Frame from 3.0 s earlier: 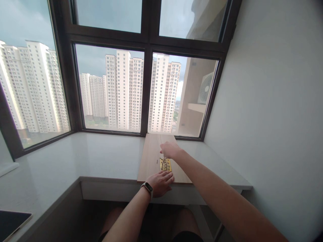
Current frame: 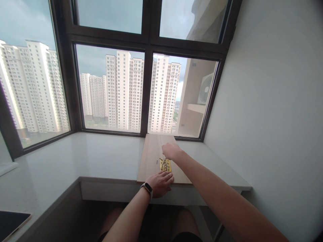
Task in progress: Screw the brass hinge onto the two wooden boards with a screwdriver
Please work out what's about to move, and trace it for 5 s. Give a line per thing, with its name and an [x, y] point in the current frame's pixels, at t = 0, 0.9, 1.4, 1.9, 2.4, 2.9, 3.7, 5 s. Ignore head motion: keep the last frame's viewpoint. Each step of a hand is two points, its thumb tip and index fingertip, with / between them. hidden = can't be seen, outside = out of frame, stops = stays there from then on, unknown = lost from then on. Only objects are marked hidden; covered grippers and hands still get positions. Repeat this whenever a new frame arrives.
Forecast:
yellow and black screwdriver: hidden [164, 149] [159, 160] [161, 154] [162, 151] [167, 152] [176, 154] [170, 158]

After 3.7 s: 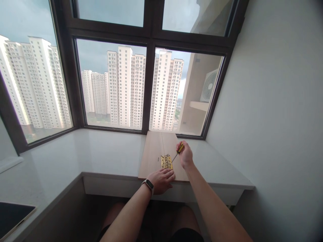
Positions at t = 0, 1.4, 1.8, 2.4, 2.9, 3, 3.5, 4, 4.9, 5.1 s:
yellow and black screwdriver: [178, 152] [171, 155] [172, 154] [171, 152] [172, 153] stops
left hand: [173, 188]/[177, 177] [173, 188]/[176, 177] [172, 175]/[173, 175] [171, 147]/[176, 144] [173, 147]/[177, 144] [173, 147]/[177, 144] stops
right hand: [183, 141]/[180, 146] [173, 142]/[172, 149] [168, 143]/[171, 150] [164, 162]/[170, 156] [163, 171]/[173, 159] stops

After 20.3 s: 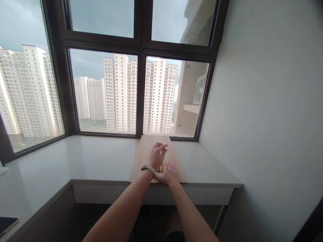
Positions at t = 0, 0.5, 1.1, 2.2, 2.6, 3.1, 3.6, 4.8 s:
yellow and black screwdriver: [164, 155] [163, 156] [164, 156] [162, 155] [163, 155] [162, 155] [161, 154] [144, 157]
left hand: [166, 149]/[168, 145] [166, 149]/[169, 144] [166, 151]/[169, 146] [165, 150]/[166, 143] [166, 150]/[168, 144] [165, 151]/[166, 143] [164, 150]/[165, 143] [143, 152]/[141, 150]
right hand: [155, 173]/[164, 162] [156, 174]/[164, 162] [156, 174]/[164, 162] [155, 173]/[164, 162] [155, 173]/[164, 162] [154, 173]/[165, 162] [154, 173]/[164, 162] [161, 164]/[161, 166]

